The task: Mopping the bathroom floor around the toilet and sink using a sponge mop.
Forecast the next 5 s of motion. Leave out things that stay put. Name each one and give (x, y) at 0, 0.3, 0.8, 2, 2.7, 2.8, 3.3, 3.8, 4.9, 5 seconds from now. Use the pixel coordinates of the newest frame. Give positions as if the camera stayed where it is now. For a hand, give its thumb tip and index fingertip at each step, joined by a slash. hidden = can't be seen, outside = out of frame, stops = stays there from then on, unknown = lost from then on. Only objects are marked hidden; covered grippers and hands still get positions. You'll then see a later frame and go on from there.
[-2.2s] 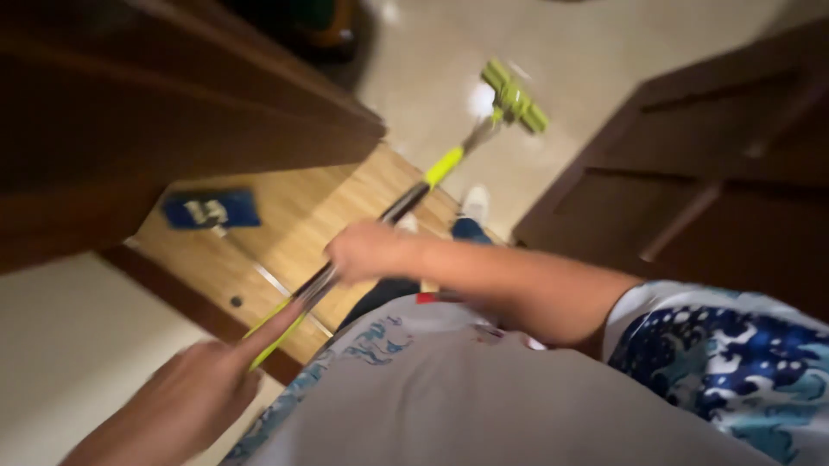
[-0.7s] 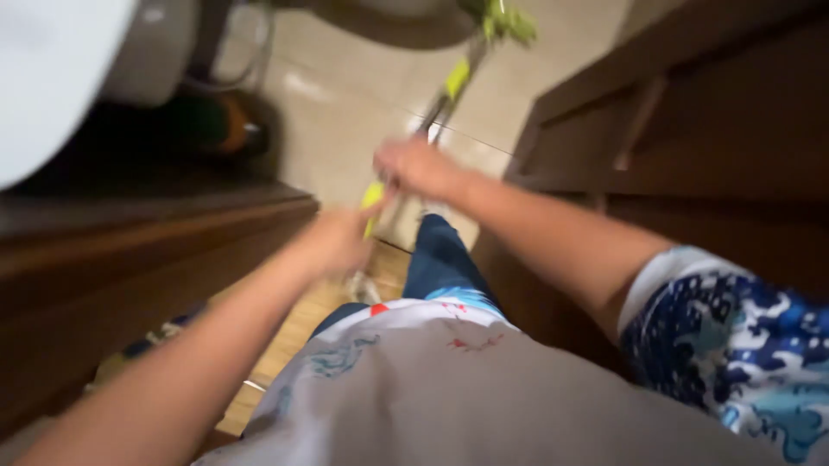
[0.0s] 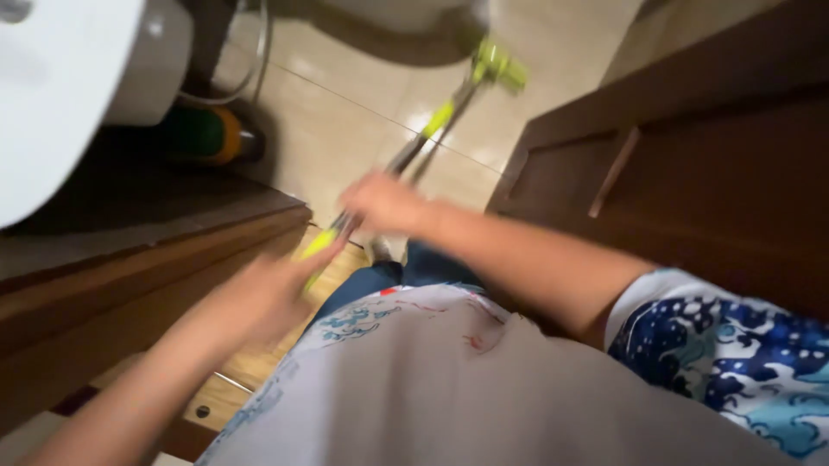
lime green sponge mop: (407, 155) (393, 190) outside (524, 25) (388, 173) (373, 198) (498, 5) (438, 104) (235, 149) (220, 126)
left hand: (305, 303)/(347, 238) (257, 385)/(303, 312) (513, 58)/(534, 26) (452, 129)/(485, 86) (294, 356)/(324, 284) (265, 413)/(305, 334) (453, 115)/(461, 97) (375, 265)/(392, 200) (317, 294)/(279, 270) (317, 253)/(278, 236)
right hand: (358, 231)/(360, 216) (338, 293)/(331, 273) (513, 36)/outside (488, 94)/(487, 70) (356, 254)/(353, 240) (344, 290)/(336, 279) (473, 69)/(468, 59) (411, 168)/(407, 168) (287, 214)/(284, 217) (278, 196)/(276, 198)

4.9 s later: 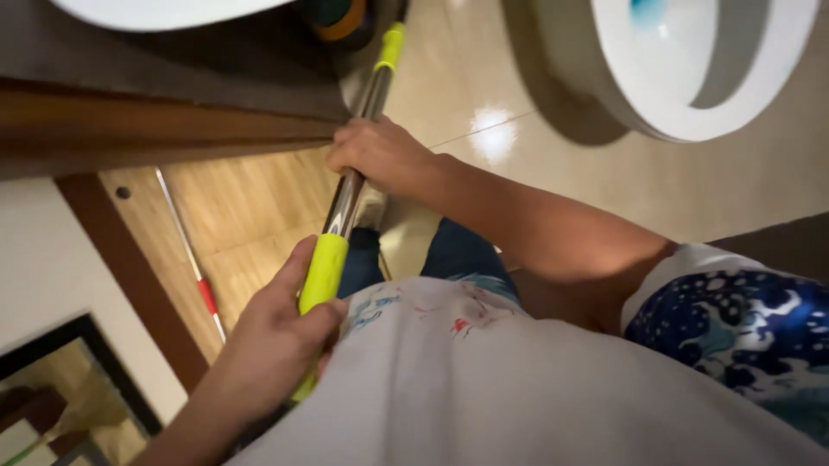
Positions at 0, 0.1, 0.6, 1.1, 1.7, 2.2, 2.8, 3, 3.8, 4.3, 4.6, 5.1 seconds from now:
lime green sponge mop: (373, 101) (380, 76) (457, 75) (513, 67) (527, 78) (522, 52) (502, 100) (504, 87) (382, 220) (404, 102) (476, 48) (402, 162)
left hand: (343, 308)/(322, 239) (373, 287)/(347, 218) (484, 258)/(454, 177) (548, 268)/(518, 191) (548, 261)/(510, 166) (562, 238)/(525, 151) (487, 309)/(458, 195) (475, 299)/(440, 184) (308, 427)/(306, 337) (402, 288)/(388, 200) (555, 220)/(503, 155) (332, 383)/(328, 271)
right hand: (357, 171)/(354, 174) (364, 153)/(362, 156) (427, 145)/(431, 134) (452, 115)/(459, 119) (466, 128)/(468, 124) (458, 102)/(462, 101) (439, 158)/(450, 154) (432, 140)/(439, 140) (357, 293)/(351, 279) (395, 161)/(395, 157) (479, 112)/(475, 111) (360, 206)/(361, 207)

